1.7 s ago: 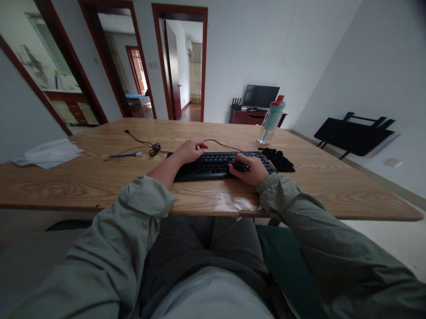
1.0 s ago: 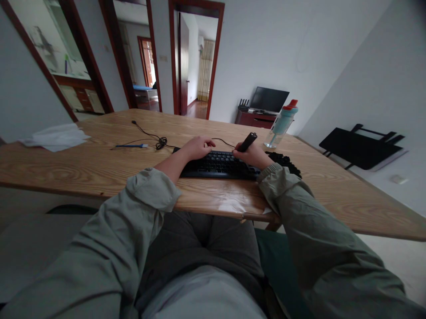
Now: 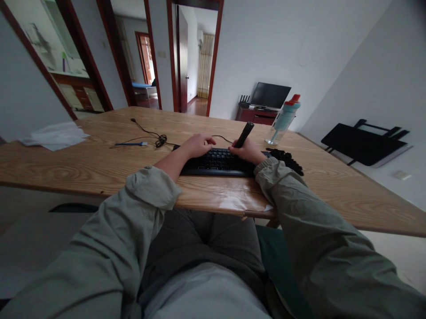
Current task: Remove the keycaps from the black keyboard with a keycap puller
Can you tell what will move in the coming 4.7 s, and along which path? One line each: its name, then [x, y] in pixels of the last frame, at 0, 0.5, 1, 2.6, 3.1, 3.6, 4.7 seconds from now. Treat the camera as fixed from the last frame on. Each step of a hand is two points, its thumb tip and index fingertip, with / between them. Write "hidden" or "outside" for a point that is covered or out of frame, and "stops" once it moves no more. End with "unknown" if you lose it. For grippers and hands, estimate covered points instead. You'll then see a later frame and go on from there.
black keycap puller: [244, 136] [256, 134] [268, 133] [316, 165] [313, 165] [331, 156] [259, 139]
left hand: [211, 146]/[215, 145] [210, 146]/[214, 145] [209, 146]/[214, 145] [187, 138]/[190, 137] [185, 139]/[186, 138] [181, 142]/[184, 142] [193, 136]/[191, 141]
right hand: [229, 149]/[232, 151] [236, 143]/[239, 148] [244, 142]/[242, 142] [306, 173]/[307, 175] [306, 173]/[305, 173] [319, 160]/[315, 163] [245, 138]/[242, 144]

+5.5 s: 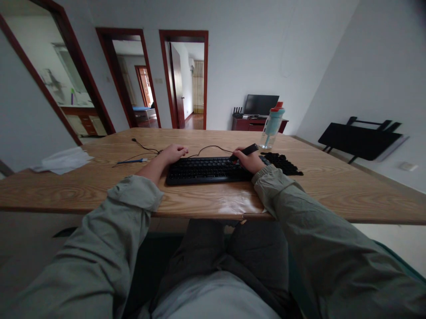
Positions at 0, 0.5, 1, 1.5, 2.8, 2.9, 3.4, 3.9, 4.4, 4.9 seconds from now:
black keycap puller: [245, 152] [247, 151] [246, 150] [238, 144] [233, 149] [236, 149] [238, 143] [225, 146] [243, 146] [244, 147]
right hand: [234, 152]/[233, 158] [234, 152]/[234, 157] [232, 152]/[233, 158] [228, 150]/[229, 154] [224, 155]/[225, 157] [225, 155]/[227, 157] [226, 149]/[229, 155] [217, 155]/[222, 158] [229, 150]/[232, 156] [229, 150]/[231, 156]

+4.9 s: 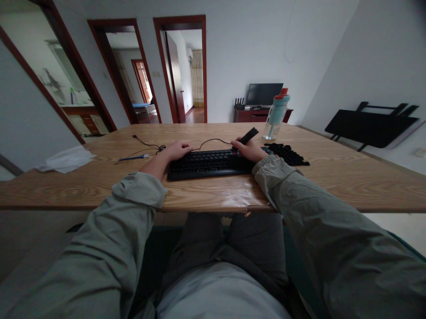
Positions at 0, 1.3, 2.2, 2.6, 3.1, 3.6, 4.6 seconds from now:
black keycap puller: [246, 138] [240, 150] [236, 138] [231, 133] [233, 135] [242, 135] [240, 135]
right hand: [231, 142]/[233, 148] [228, 154]/[230, 153] [225, 149]/[229, 151] [223, 147]/[225, 148] [224, 151]/[226, 151] [226, 150]/[231, 152] [225, 145]/[228, 146]

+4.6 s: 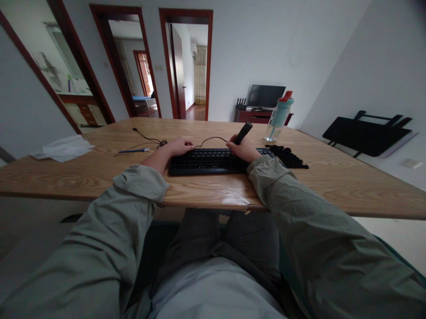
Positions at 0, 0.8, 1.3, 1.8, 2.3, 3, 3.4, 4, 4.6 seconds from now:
black keycap puller: [242, 135] [248, 137] [245, 134] [245, 136] [245, 134] [241, 149] [241, 152] [237, 160] [238, 138]
right hand: [227, 144]/[230, 145] [237, 138]/[239, 140] [235, 137]/[236, 140] [233, 137]/[235, 141] [233, 136]/[235, 140] [229, 149]/[232, 151] [229, 150]/[232, 152] [228, 156]/[231, 156] [226, 147]/[230, 151]

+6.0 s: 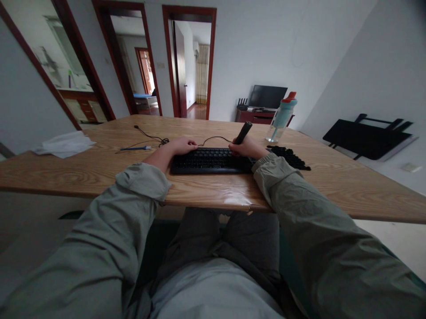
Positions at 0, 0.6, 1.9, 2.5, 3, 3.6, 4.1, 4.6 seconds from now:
black keycap puller: [242, 134] [239, 134] [255, 137] [252, 134] [249, 134] [241, 130] [235, 134] [225, 133]
black wired keyboard: [223, 161] [223, 161] [233, 160] [234, 159] [233, 159] [232, 159] [230, 160] [231, 173]
left hand: [198, 148]/[197, 149] [198, 149]/[198, 149] [200, 148]/[198, 151] [216, 153]/[213, 147] [234, 175]/[236, 159] [229, 141]/[228, 142] [231, 149]/[228, 148] [224, 157]/[223, 155]
right hand: [229, 148]/[233, 150] [228, 149]/[231, 149] [237, 144]/[240, 146] [237, 135]/[237, 142] [235, 137]/[237, 140] [230, 133]/[231, 140] [225, 137]/[227, 142] [213, 133]/[219, 145]

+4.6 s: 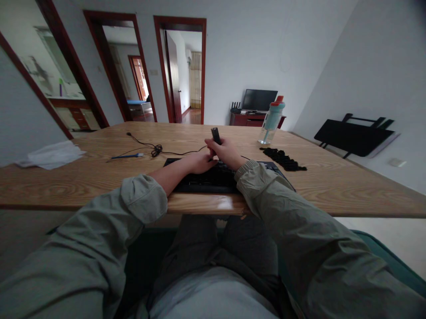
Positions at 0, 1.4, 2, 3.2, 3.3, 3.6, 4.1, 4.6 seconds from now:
black keycap puller: [216, 138] [231, 140] [238, 137] [288, 145] [282, 143] [245, 133] [236, 141] [237, 143]
black wired keyboard: [224, 177] [225, 177] [224, 176] [217, 165] [215, 162] stops
left hand: [217, 161]/[216, 159] [218, 160]/[213, 164] [219, 161]/[214, 163] [229, 178]/[230, 172] [227, 172]/[230, 163] [233, 157]/[231, 137] [219, 151]/[220, 147] [216, 151]/[217, 150]
right hand: [204, 139]/[210, 150] [222, 133]/[223, 149] [231, 128]/[228, 143] [271, 137]/[269, 144] [266, 135]/[264, 144] [236, 123]/[235, 140] [229, 136]/[229, 149] [229, 143]/[231, 150]

